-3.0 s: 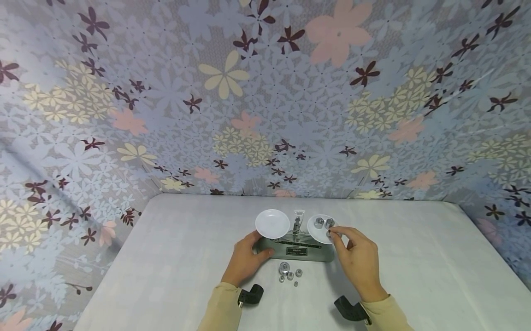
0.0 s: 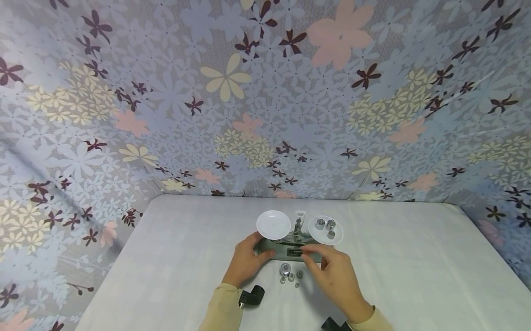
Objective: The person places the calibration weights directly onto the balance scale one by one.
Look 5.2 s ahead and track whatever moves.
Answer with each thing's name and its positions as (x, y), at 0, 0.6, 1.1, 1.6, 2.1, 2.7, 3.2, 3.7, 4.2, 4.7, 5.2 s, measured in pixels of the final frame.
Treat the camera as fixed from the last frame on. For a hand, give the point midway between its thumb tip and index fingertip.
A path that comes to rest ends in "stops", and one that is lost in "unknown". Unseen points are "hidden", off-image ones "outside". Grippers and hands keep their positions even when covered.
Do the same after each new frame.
small steel calibration weight: (300, 274) (300, 274) (300, 274) (300, 274) (300, 274) (299, 274) (299, 274) (300, 273) (300, 272) (301, 269) (302, 263)
right hand: (307, 252) (304, 257) (303, 260) (304, 264) (304, 268) (305, 272) (305, 272) (306, 270) (307, 268) (308, 264) (309, 259)

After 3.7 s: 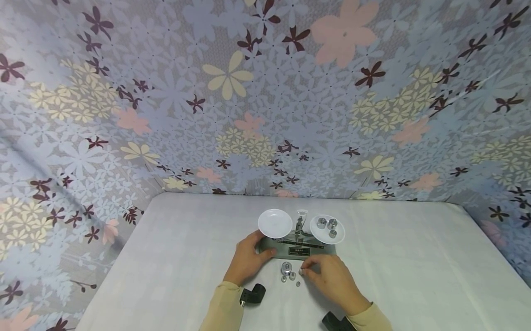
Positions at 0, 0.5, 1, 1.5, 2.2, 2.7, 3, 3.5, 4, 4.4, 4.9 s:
small steel calibration weight: (301, 272) (301, 271) (302, 268) (304, 262) (306, 255) (308, 251) (309, 247) (314, 242) (318, 239) (319, 234) (320, 234)
right hand: (307, 270) (308, 267) (309, 263) (310, 259) (313, 252) (314, 248) (316, 246) (321, 241) (326, 238) (327, 233) (329, 233)

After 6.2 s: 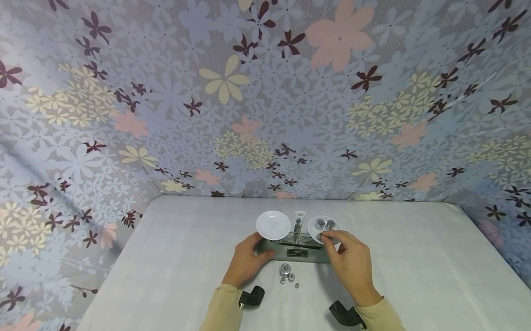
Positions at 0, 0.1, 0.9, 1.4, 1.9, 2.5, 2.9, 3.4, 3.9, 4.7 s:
right hand: (328, 235) (328, 235) (329, 235) (326, 235) (314, 244) (299, 257) (297, 259) (297, 262) (296, 266) (291, 266)

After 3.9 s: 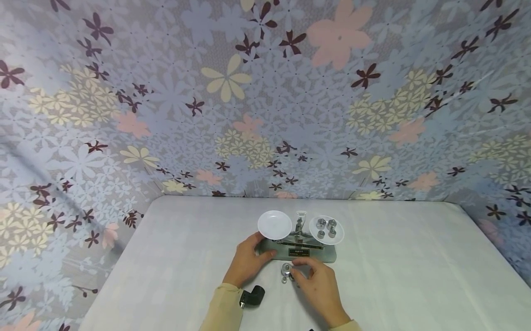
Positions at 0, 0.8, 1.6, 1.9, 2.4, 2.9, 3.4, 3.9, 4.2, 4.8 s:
large steel calibration weight: (286, 269) (285, 269) (286, 269) (285, 268) (286, 266) (285, 263) (284, 257) (282, 248) (280, 245) (276, 235)
right hand: (298, 265) (293, 265) (293, 264) (294, 264) (294, 261) (293, 259) (292, 254) (289, 247) (286, 243) (283, 233)

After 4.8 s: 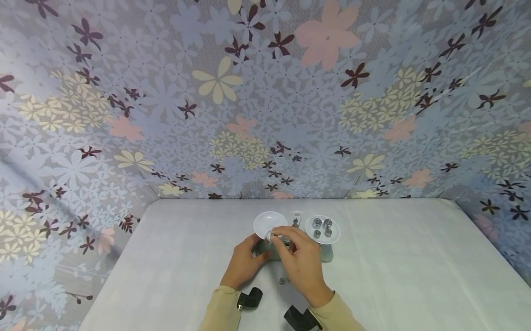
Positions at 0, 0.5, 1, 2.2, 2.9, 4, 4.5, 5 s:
large steel calibration weight: (270, 236) (267, 231) (266, 228) (264, 223) stops
right hand: (278, 234) (275, 228) (274, 225) (272, 219) (271, 215) (273, 216) (280, 224) (286, 237)

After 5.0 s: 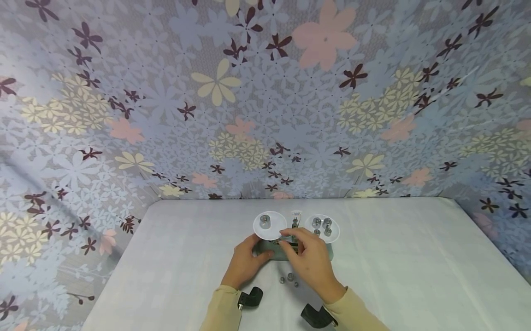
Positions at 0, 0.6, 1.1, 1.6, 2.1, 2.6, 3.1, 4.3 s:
right hand: (286, 237) (292, 253) (291, 263) (293, 267) (292, 271) (294, 274) (295, 273) (296, 269)

